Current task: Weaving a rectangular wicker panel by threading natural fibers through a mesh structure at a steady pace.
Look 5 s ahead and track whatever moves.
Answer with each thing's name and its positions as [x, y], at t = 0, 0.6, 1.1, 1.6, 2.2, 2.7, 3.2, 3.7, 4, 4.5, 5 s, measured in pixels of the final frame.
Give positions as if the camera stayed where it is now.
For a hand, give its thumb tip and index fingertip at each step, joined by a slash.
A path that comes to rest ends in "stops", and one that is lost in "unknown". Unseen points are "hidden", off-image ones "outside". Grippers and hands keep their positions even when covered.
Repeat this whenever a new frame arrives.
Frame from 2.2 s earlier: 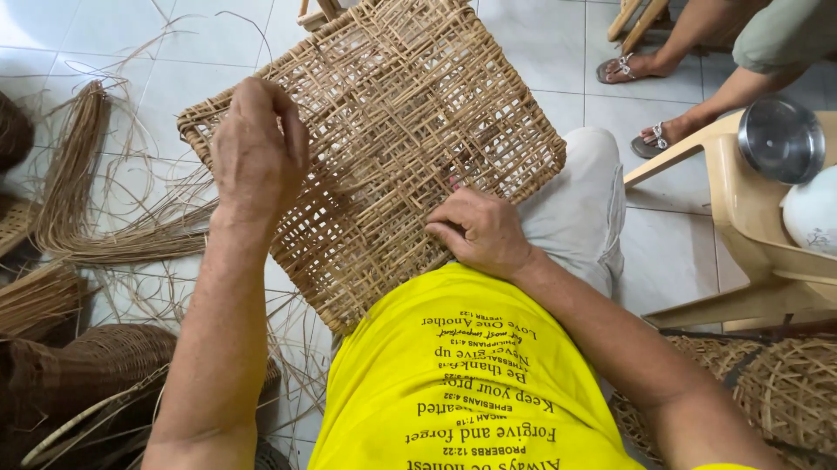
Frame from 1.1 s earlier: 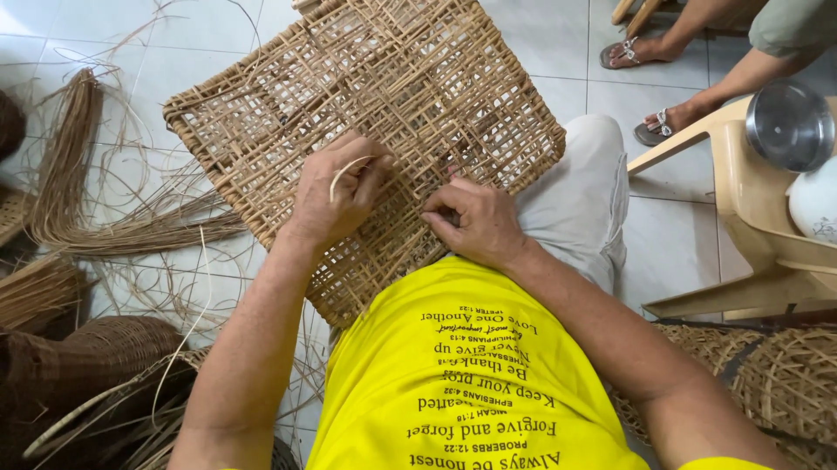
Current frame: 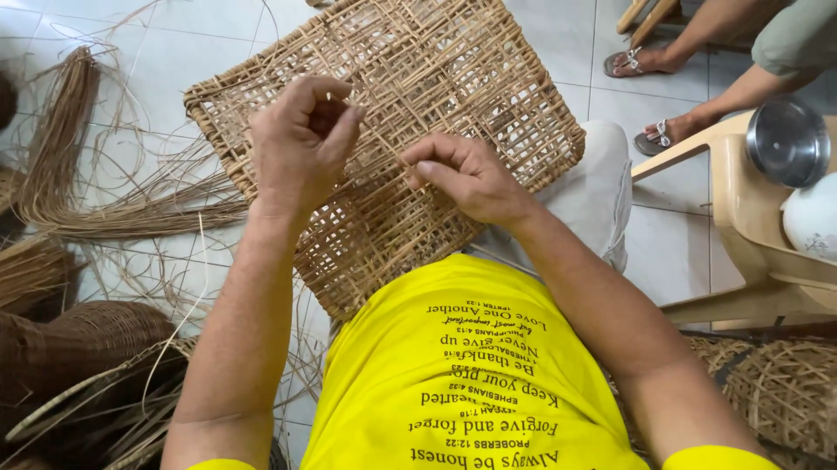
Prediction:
thin pale fiber strand: [375, 131] [417, 169] [439, 184] [455, 183] [448, 170] [451, 168] [454, 169] [457, 151] [456, 172] [461, 167] [463, 167]
left hand: [357, 105]/[344, 97] [397, 139]/[392, 128] [385, 154]/[378, 167] [393, 204]/[385, 194] [388, 194]/[379, 190] [390, 193]/[382, 188] [396, 199]/[382, 192] [395, 196]/[385, 189] [395, 192]/[406, 195] [397, 197]/[419, 193] [398, 201]/[411, 198]
right hand: [421, 169]/[401, 168] [404, 166]/[396, 154] [410, 171]/[404, 166] [430, 168]/[424, 170] [422, 159]/[425, 168] [425, 155]/[428, 171] [428, 155]/[433, 174] [435, 132]/[430, 147] [432, 151]/[427, 154] [439, 147]/[431, 151] [441, 147]/[435, 151]

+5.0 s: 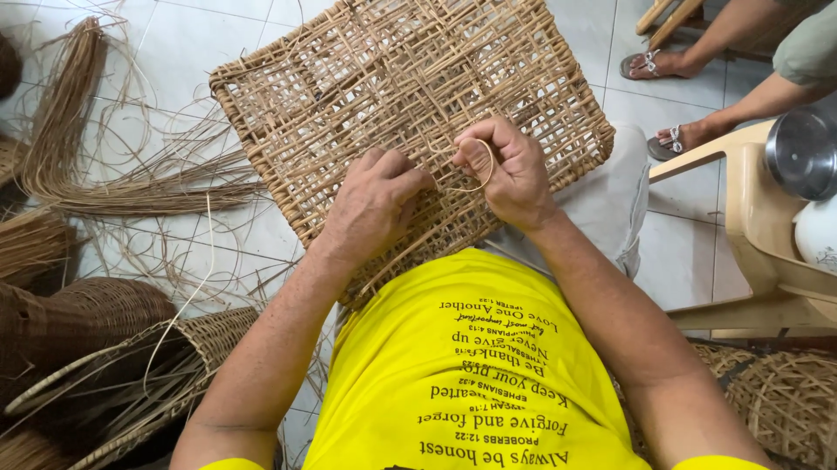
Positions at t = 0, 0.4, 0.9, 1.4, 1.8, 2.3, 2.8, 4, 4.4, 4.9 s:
thin pale fiber strand: [483, 162] [475, 163] [460, 160] [461, 185] [453, 203] [453, 206] [447, 199] [458, 205] [457, 208] [459, 188]
left hand: [413, 192]/[426, 190] [412, 190]/[414, 172] [415, 193]/[419, 171] [414, 178]/[423, 164] [417, 182]/[422, 174] [428, 161]/[419, 161] [418, 152]/[408, 150] [428, 172]/[423, 167] [421, 157]/[413, 159] [417, 152]/[405, 154]
right hand: [463, 140]/[455, 143] [453, 144]/[453, 158] [445, 145]/[447, 159] [446, 168]/[444, 171] [442, 182]/[442, 186] [447, 181]/[438, 182] [443, 173]/[435, 179] [450, 179]/[440, 184] [446, 182]/[439, 186] [435, 172]/[433, 167]

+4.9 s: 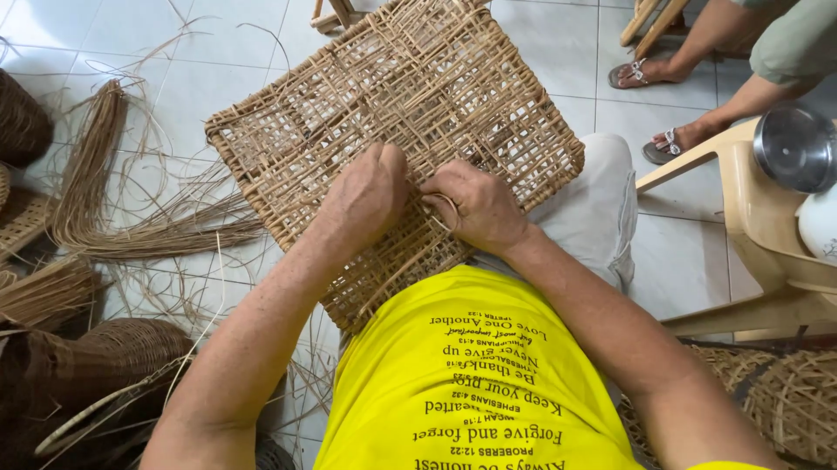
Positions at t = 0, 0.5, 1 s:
thin pale fiber strand: [446, 209] [380, 141] [377, 122]
left hand: [403, 178]/[393, 181] [323, 92]/[328, 100] [344, 71]/[346, 76]

